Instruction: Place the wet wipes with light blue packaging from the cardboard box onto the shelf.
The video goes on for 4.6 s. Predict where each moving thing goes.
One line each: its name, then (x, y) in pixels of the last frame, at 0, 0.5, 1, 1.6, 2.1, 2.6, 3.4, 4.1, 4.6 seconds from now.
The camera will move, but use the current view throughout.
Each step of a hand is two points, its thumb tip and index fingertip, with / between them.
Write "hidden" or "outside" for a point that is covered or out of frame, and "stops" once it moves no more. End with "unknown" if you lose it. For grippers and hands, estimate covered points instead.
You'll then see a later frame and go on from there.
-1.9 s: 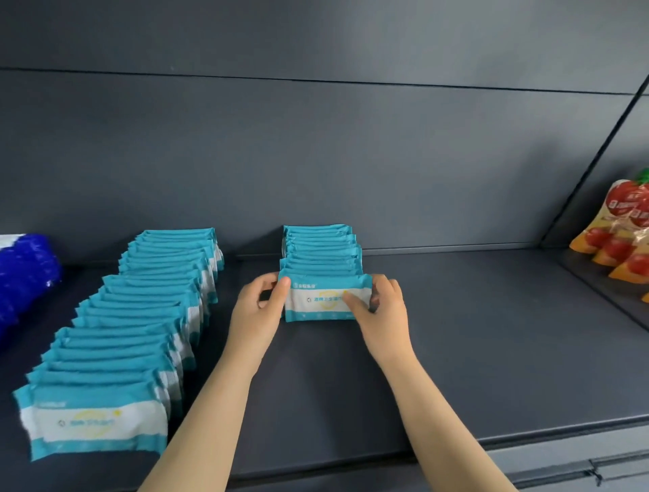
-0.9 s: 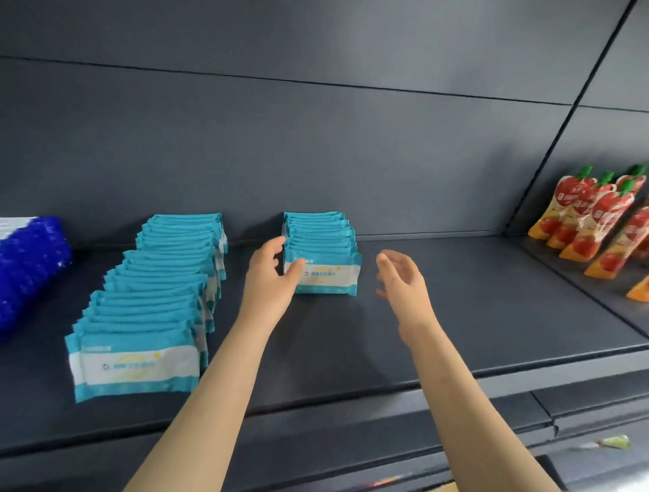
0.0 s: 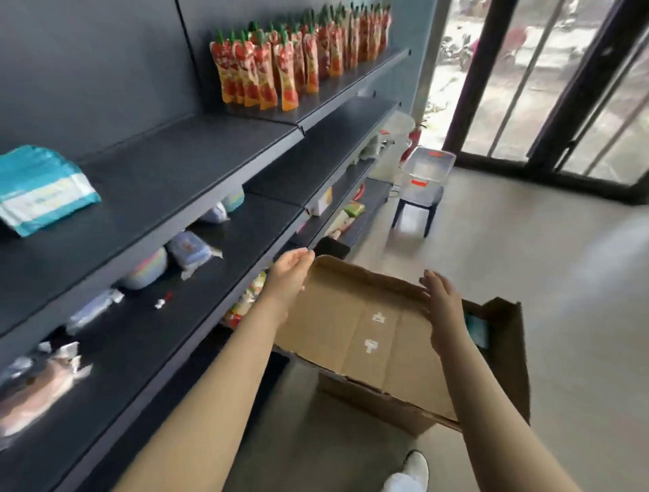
light blue wet wipes pack: hidden (459, 321) (459, 321) (453, 318) (427, 322) (399, 280) (62, 286) (37, 191) hidden
light blue wet wipes pack: (477, 331) (477, 331) (477, 331) (471, 333) (460, 337) (453, 275) (200, 222) (115, 181) (64, 201)
left hand: (310, 251)/(311, 250) (431, 303)/(427, 307) (444, 328)/(438, 329) (444, 322)/(441, 324) (416, 332)/(415, 332) (380, 293)/(379, 289) (30, 297)/(23, 292) (17, 200)/(6, 195) outside
right hand: (427, 270)/(426, 269) (516, 331)/(509, 340) (492, 339)/(492, 343) (478, 335)/(474, 340) (457, 338)/(459, 338) (461, 266)/(459, 266) (210, 221)/(212, 210) (121, 179)/(119, 166) (73, 195)/(76, 178)

